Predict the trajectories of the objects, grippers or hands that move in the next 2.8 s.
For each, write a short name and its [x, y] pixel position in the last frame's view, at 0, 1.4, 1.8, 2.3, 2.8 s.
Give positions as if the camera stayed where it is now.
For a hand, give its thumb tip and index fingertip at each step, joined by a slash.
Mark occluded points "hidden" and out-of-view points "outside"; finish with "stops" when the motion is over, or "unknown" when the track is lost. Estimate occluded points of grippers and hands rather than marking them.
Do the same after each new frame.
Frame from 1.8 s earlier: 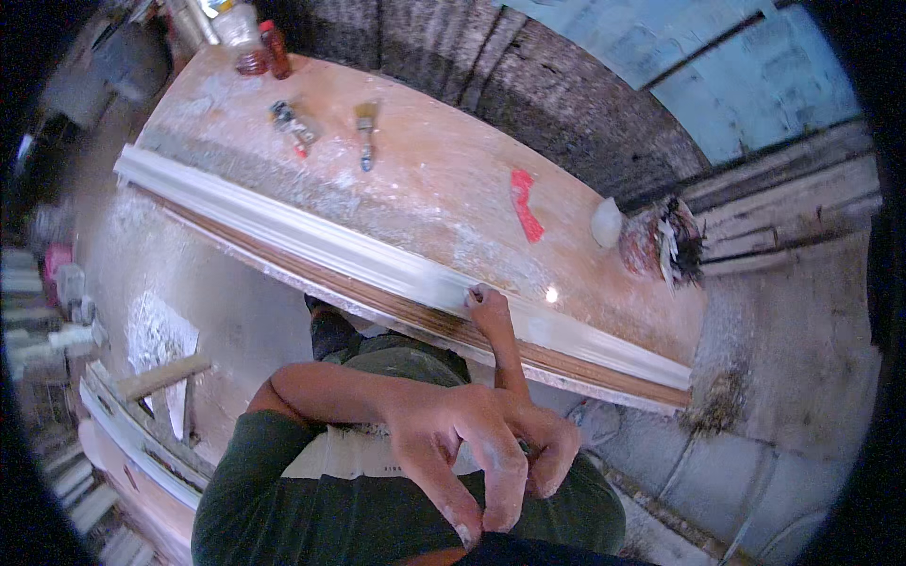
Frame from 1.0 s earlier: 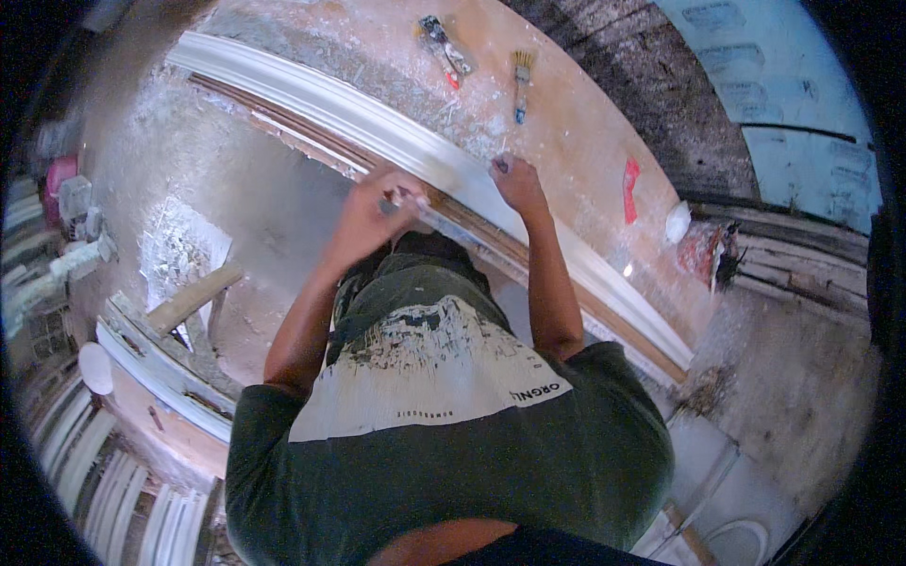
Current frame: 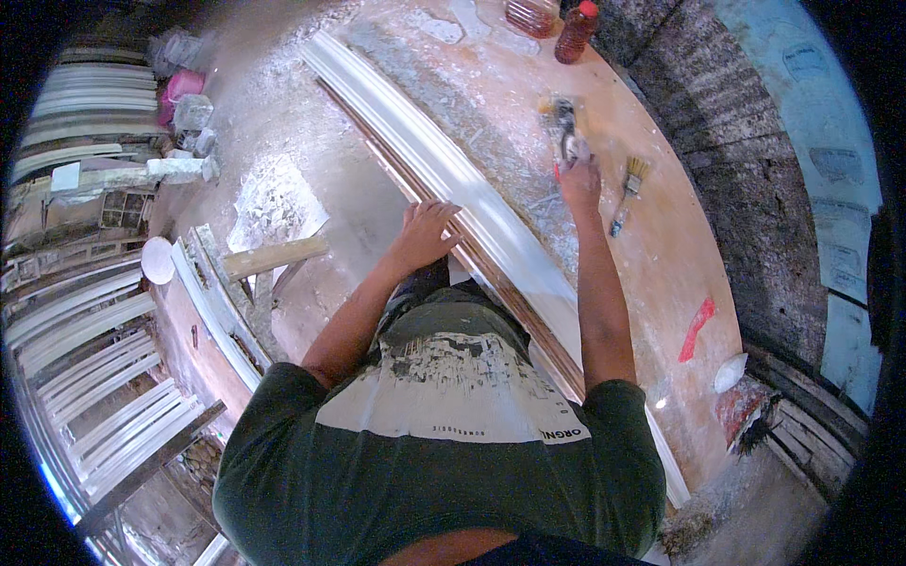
metal putty scraper: [566, 130] [318, 46] [492, 187] [538, 259] [586, 316]
left hand: [459, 237]/[457, 207] [378, 167]/[398, 140] [375, 147]/[400, 127] [413, 146]/[438, 122] [470, 204]/[498, 178]
right hand: [560, 161]/[573, 144] [331, 60]/[338, 51] [495, 221]/[499, 228] [534, 282]/[533, 290] [581, 330]/[583, 330]

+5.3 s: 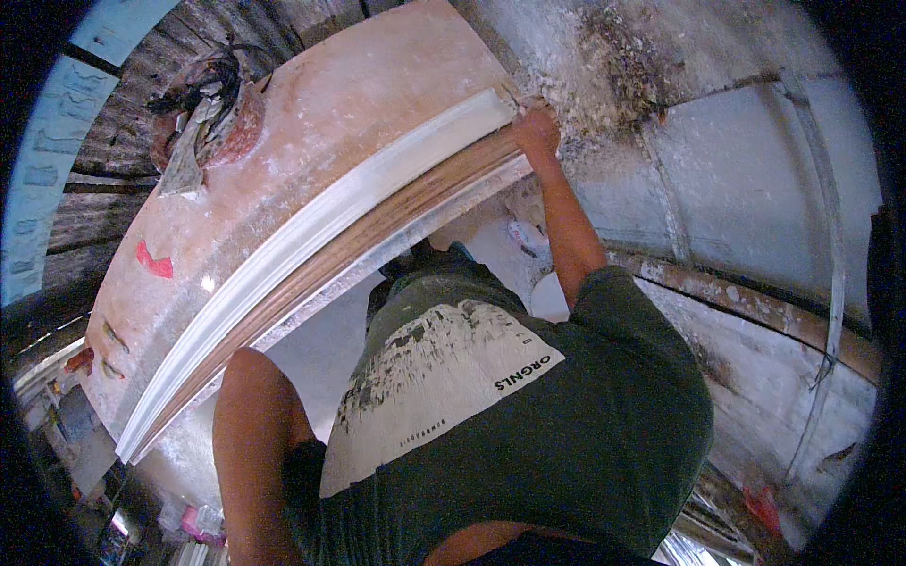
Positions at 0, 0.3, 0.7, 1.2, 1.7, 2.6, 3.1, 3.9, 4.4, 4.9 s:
metal putty scraper: [515, 105] [543, 160] [521, 138] [524, 130] [524, 120] [440, 155] [266, 286] [239, 308] [172, 390] [162, 405]
right hand: [516, 124]/[524, 118] [532, 162]/[544, 154] [525, 161]/[532, 151] [524, 153]/[530, 145] [520, 138]/[525, 126] [453, 150]/[442, 146] [279, 279]/[279, 269] [245, 304]/[244, 290] [180, 384]/[181, 377] [167, 398]/[166, 390]

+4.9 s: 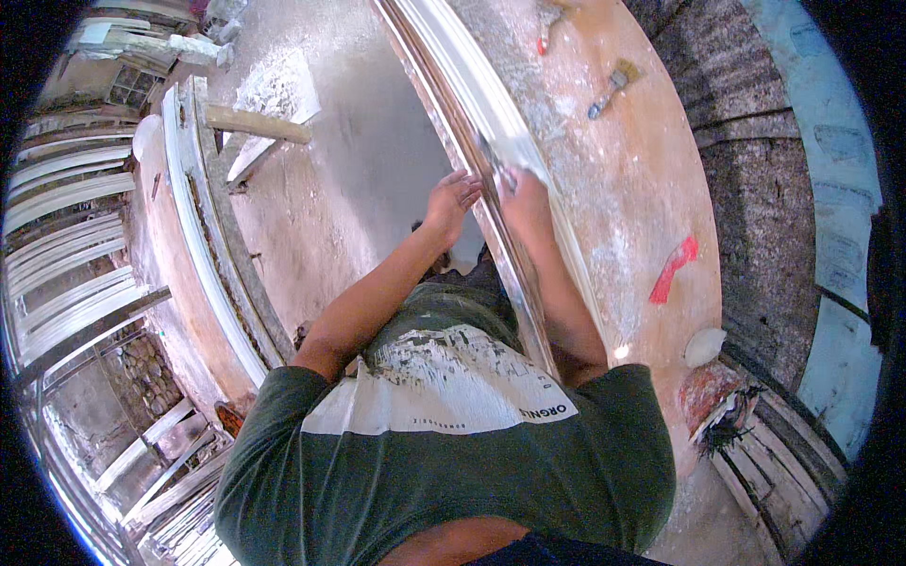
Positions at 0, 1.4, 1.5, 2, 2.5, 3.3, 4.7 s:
long white plaster cornice molding: [531, 170] [531, 170] [531, 170] [524, 167] [536, 202] [559, 223] [473, 144]
metal putty scraper: [490, 156] outside outside [573, 98] stops
left hand: [464, 179]/[465, 170] [442, 57]/[457, 57] [449, 57]/[462, 58] [464, 98]/[472, 99] [502, 149]/[506, 149] [523, 147]/[515, 128] [405, 39]/[378, 36]
right hand: [501, 173]/[508, 163] outside outside [546, 197]/[567, 178] [541, 283]/[564, 263] [580, 314]/[590, 306] [510, 314]/[516, 300]

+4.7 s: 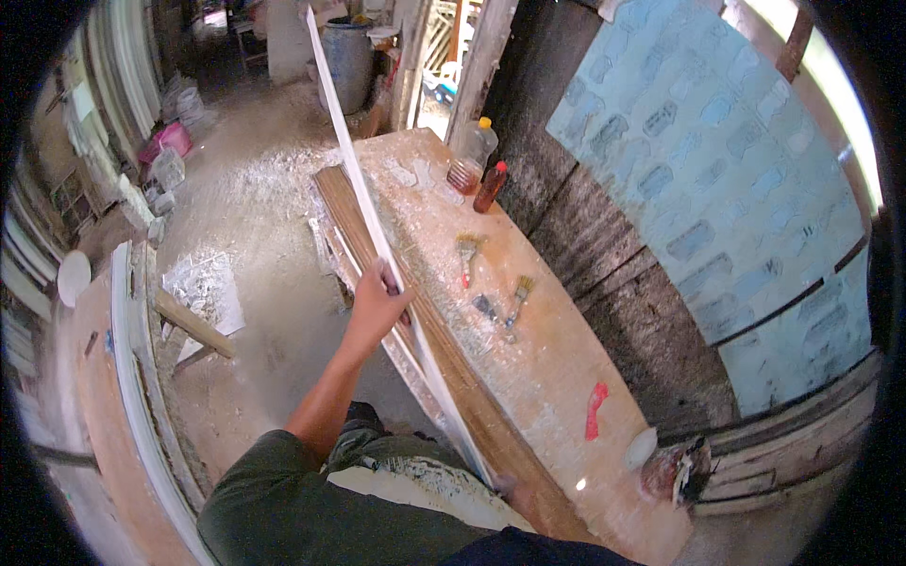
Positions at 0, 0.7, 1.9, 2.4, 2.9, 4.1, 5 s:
long white plaster cornice molding: [429, 368] [312, 306] [50, 237] [53, 167] [67, 131] hidden hidden
left hand: [410, 291]/[390, 286] [259, 188]/[282, 200] unknown
right hand: [492, 488]/[491, 477] [322, 391]/[331, 367] [170, 267]/[162, 260] [146, 163]/[140, 167] [144, 137]/[137, 142] [61, 196]/[57, 202] unknown

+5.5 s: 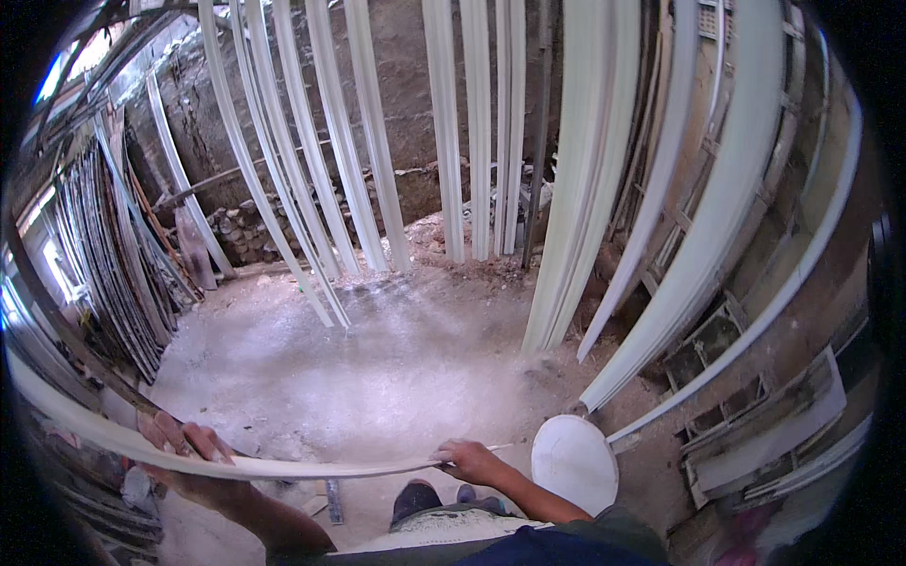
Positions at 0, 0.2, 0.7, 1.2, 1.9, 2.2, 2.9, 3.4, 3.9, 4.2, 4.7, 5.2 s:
long white plaster cornice molding: [290, 470] [322, 319] [396, 194] [537, 126] [618, 86] [618, 88] [612, 97] [611, 100] [604, 125] [595, 121] stops
left hand: [145, 451]/[165, 433] [185, 363]/[218, 352] [370, 179]/[385, 169] [509, 148]/[530, 152] [560, 247]/[558, 218] [553, 267]/[564, 245] [549, 289]/[556, 270] [547, 306]/[550, 289] [545, 285]/[547, 275] [546, 278]/[542, 261] [429, 404]/[426, 405] [432, 487]/[429, 487]
right hand: [440, 468]/[434, 462] [446, 429]/[439, 421] [456, 318]/[461, 306] [513, 248]/[503, 250] [591, 196]/[586, 199] [597, 199]/[592, 203] [583, 225]/[578, 234] [576, 252]/[574, 259] [566, 250]/[580, 248] [554, 240]/[581, 231] [529, 241]/[550, 231] [452, 418]/[447, 418]

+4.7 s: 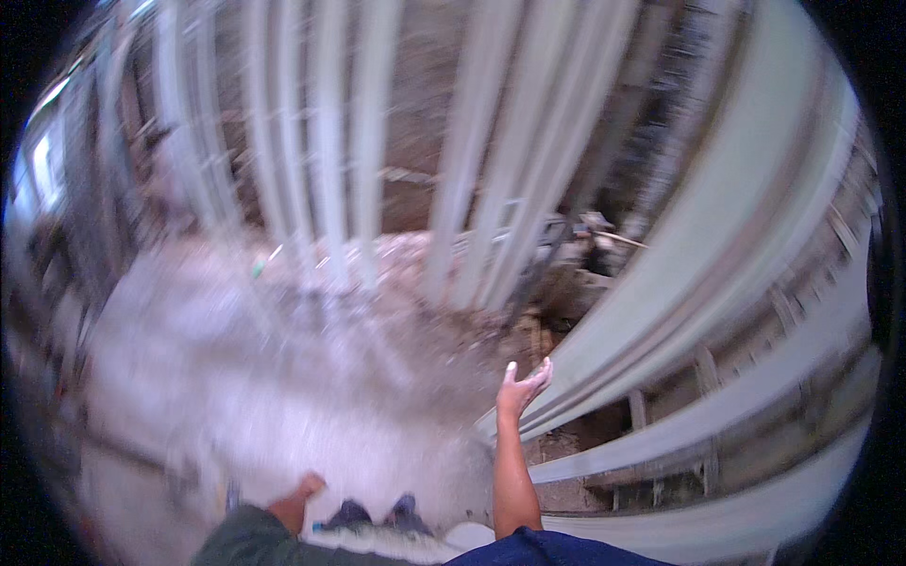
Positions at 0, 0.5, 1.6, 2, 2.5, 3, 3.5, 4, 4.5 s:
left hand: [328, 487]/[327, 485] outside outside outside unknown
right hand: [507, 367]/[541, 363] [343, 521]/[341, 515] outside outside unknown

